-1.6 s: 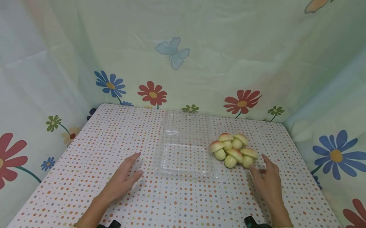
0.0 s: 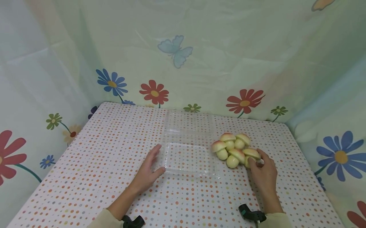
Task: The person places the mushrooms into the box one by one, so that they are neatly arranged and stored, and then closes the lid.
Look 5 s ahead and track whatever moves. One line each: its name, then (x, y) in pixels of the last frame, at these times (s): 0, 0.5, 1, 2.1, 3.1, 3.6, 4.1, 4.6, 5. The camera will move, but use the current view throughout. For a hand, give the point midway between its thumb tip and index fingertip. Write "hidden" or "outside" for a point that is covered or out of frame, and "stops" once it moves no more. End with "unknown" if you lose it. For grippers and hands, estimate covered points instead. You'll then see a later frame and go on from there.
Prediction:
toy mushroom with red-tinted cap: (251, 156) (251, 157) (255, 156) (254, 151) (248, 145) (237, 143) (227, 141) (218, 138) (211, 137)
right hand: (264, 154) (264, 154) (268, 153) (267, 149) (260, 143) (250, 141) (240, 140) (228, 136) (220, 135)

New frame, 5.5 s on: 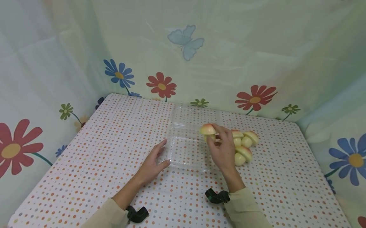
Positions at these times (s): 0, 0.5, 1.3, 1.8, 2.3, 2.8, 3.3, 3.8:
toy mushroom with red-tinted cap: (208, 132) (202, 131) (193, 133) (186, 134) (181, 136) (179, 139) stops
right hand: (218, 131) (212, 130) (203, 131) (195, 133) (190, 135) (186, 137) stops

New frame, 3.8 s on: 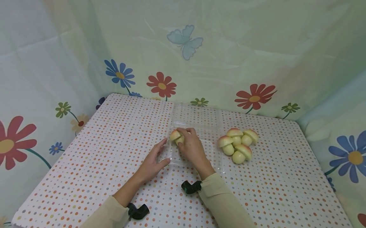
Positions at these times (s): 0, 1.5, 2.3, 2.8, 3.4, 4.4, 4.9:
right hand: (186, 135) (197, 131) (208, 129) (221, 128) (242, 131) (253, 145) (252, 151)

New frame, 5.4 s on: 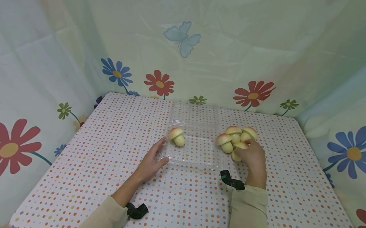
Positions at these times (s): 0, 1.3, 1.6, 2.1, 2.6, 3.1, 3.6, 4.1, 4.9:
toy mushroom with red-tinted cap: (240, 150) (247, 141) (248, 138) (245, 135) (241, 133) (236, 130) (229, 128) (221, 128) (208, 129)
right hand: (251, 147) (259, 138) (260, 136) (257, 133) (253, 130) (245, 127) (238, 126) (230, 125) (216, 127)

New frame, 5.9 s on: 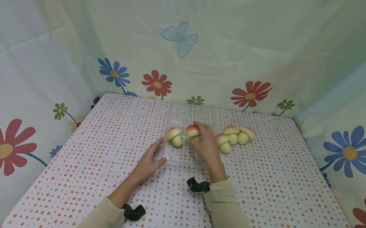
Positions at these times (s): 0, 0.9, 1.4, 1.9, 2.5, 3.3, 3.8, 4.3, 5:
toy mushroom with red-tinted cap: (193, 132) (188, 135) (188, 137) (188, 137) (188, 137) stops
right hand: (202, 131) (196, 133) (197, 135) (196, 136) (195, 135) (203, 130) (211, 127) (217, 126) (225, 126)

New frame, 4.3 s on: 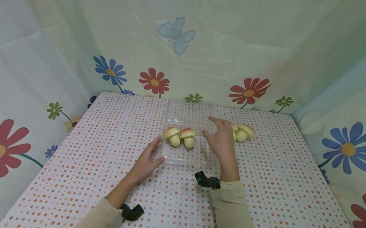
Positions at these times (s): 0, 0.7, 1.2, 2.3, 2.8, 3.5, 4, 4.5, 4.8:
toy mushroom with red-tinted cap: (221, 141) (221, 141) (221, 141) (220, 141) (221, 139) (224, 137) (228, 133) (228, 131) (227, 129)
toy mushroom with pale cap: (244, 133) (244, 133) (244, 133) (244, 133) (244, 133) (254, 138) (257, 141) stops
right hand: (215, 124) (224, 124) (232, 126) (230, 138) (230, 138) (234, 135) (238, 131) (237, 130) (236, 128)

